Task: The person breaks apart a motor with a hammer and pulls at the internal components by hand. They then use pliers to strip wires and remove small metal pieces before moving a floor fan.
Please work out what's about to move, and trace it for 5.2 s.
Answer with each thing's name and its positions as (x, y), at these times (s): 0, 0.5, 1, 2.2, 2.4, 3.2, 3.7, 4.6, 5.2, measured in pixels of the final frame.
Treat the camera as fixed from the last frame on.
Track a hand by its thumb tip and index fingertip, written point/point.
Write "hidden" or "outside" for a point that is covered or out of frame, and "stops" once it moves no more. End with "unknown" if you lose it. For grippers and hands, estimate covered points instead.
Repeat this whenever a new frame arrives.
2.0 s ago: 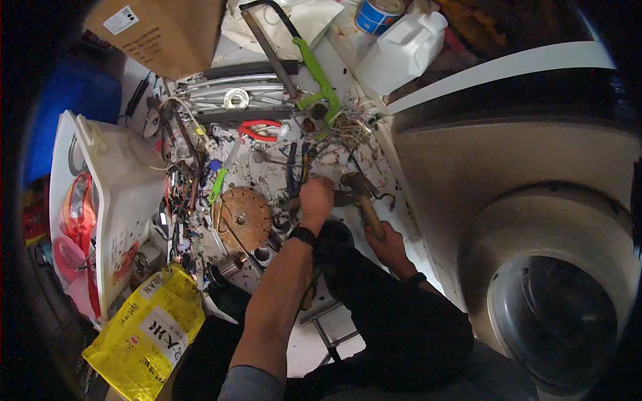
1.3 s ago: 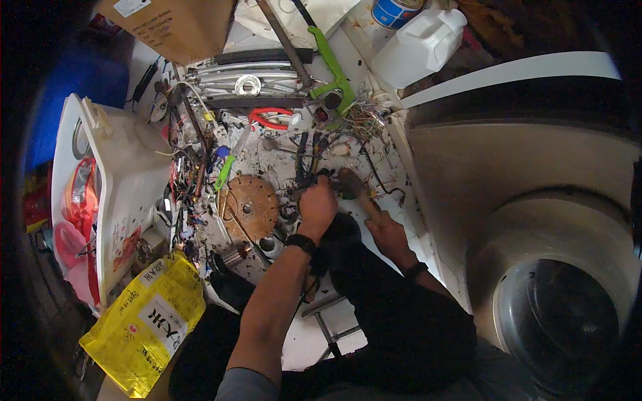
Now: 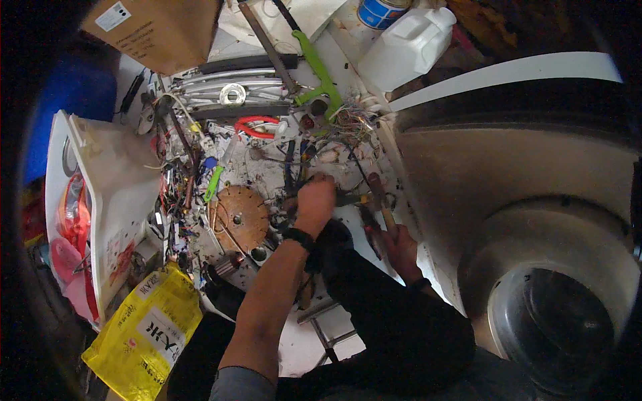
wooden-handled claw hammer: (384, 208) (375, 212) (369, 205) hidden hidden hidden hidden hidden hidden
small metal motor component: hidden hidden (311, 215) hidden outside outside outside (159, 399) outside
left hand: (329, 187)/(328, 184) (322, 186)/(319, 185) (306, 203)/(309, 201) outside outside outside outside (161, 398)/(161, 386) (160, 395)/(162, 391)

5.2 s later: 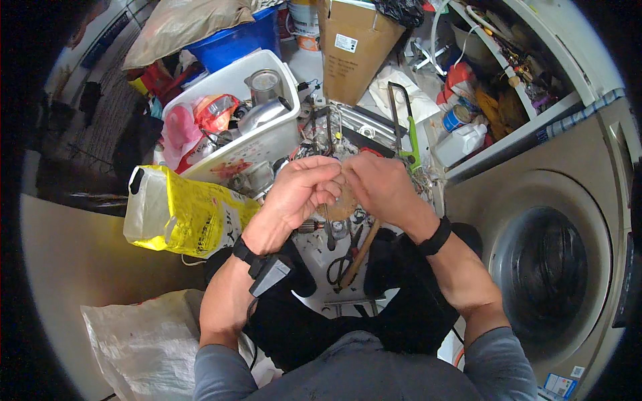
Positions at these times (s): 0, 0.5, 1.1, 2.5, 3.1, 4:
left hand: (333, 168)/(341, 166) (339, 168)/(342, 164) (340, 170)/(345, 164) (291, 166)/(286, 154) (302, 181)/(301, 172) (306, 180)/(305, 174)
right hand: (348, 176)/(352, 171) (352, 166)/(355, 163) (355, 164)/(354, 166) (354, 240)/(356, 243) (347, 241)/(349, 244) (357, 228)/(361, 227)

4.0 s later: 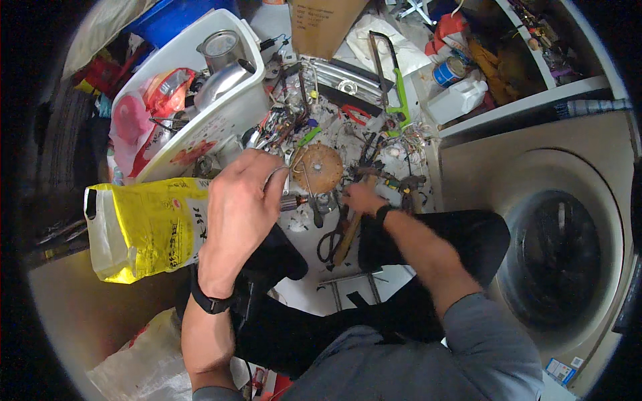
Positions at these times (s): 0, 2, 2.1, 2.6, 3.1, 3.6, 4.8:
small metal motor component: hidden hidden hidden (311, 146) (271, 165) (285, 152) (315, 204)
small dark metal fragment: hidden (336, 139) (336, 137) (324, 143) (280, 162) hidden hidden
left hand: (279, 172)/(277, 163) (311, 232)/(311, 216) (312, 226)/(312, 210) (311, 155)/(326, 150) (270, 171)/(288, 158) (276, 153)/(287, 151) (311, 214)/(308, 201)
right hand: (344, 198)/(348, 196) (342, 138)/(339, 137) (343, 136)/(339, 135) (337, 156)/(319, 123) (290, 171)/(263, 107) (331, 153)/(315, 113) (328, 178)/(330, 174)

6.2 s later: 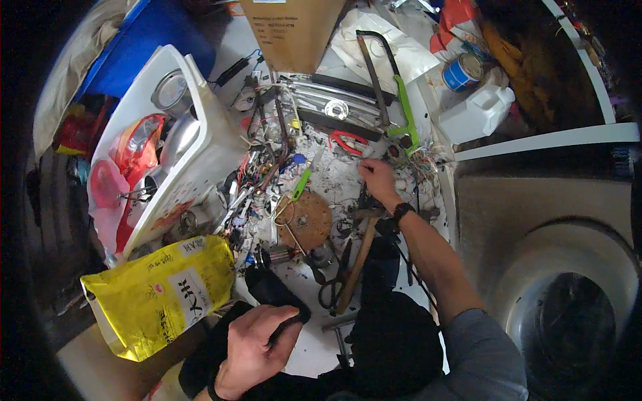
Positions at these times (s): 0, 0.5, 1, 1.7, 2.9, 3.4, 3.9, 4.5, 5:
wooden-handled claw hammer: (431, 221) (431, 221) (431, 221) (431, 221) (371, 213) (331, 202) (345, 195) (351, 190) (356, 192)
small metal motor component: (299, 315) (312, 328) hidden hidden hidden hidden hidden hidden hidden
left hand: (295, 327)/(293, 313) (302, 336)/(308, 324) (301, 345)/(305, 331) (306, 353)/(317, 336) (335, 322)/(340, 310) (313, 335)/(316, 321) (311, 342)/(316, 325) (315, 339)/(319, 324) (318, 342)/(324, 325)
right hand: (358, 169)/(360, 166) (351, 199)/(353, 197) (312, 186)/(314, 184) (388, 212)/(390, 202) (383, 230)/(391, 221) (355, 219)/(368, 214) (361, 212)/(375, 208) (368, 204)/(374, 205) (371, 206)/(377, 211)

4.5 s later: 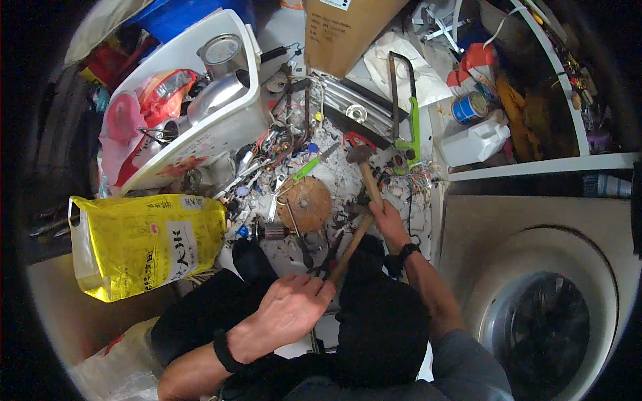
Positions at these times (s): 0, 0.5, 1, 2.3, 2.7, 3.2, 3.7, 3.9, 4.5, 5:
wooden-handled claw hammer: (368, 180) (373, 182) (367, 185) (365, 179) (371, 189) (370, 195) (369, 195) (377, 192) (376, 193) (385, 195)
small metal motor component: hidden hidden hidden hidden hidden (353, 240) (346, 227) (345, 230) (355, 226) (351, 197)
left hand: (317, 303)/(324, 288) (317, 307)/(327, 290) (318, 307)/(329, 289) (313, 304)/(322, 290) (331, 270)/(337, 261) (353, 243)/(351, 241) (352, 231)/(349, 226) (350, 232)/(347, 229) (354, 230)/(354, 226) (351, 200)/(350, 195)
right hand: (375, 202)/(378, 205) (377, 203)/(380, 210) (372, 208)/(383, 210) (367, 207)/(379, 209) (373, 215)/(384, 218) (373, 223)/(385, 223) (374, 222)/(385, 224) (377, 219)/(386, 221) (377, 219)/(388, 223) (383, 222)/(389, 227)

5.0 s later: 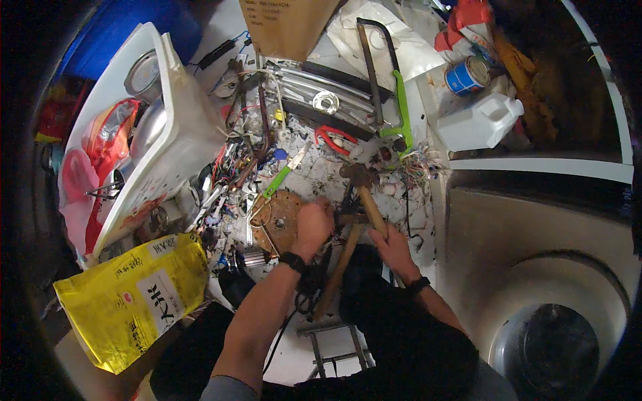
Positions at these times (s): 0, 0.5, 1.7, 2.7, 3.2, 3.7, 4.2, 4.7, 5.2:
wooden-handled claw hammer: (368, 203) (362, 217) (361, 214) stops
small metal motor component: (329, 206) (327, 183) (323, 187) (320, 191) (322, 189) stops
left hand: (330, 209)/(328, 203) (325, 185)/(327, 179) (321, 190)/(322, 182) (320, 199)/(317, 181) (320, 198)/(318, 183) (324, 192)/(325, 181) (324, 190)/(324, 175) (327, 191)/(329, 181) (323, 192)/(324, 183)
right hand: (371, 231)/(379, 232) (366, 250)/(376, 245) (364, 244)/(376, 242) (367, 238)/(380, 235) (364, 237)/(378, 235) (370, 237)/(381, 238) (366, 243)/(378, 245) stops

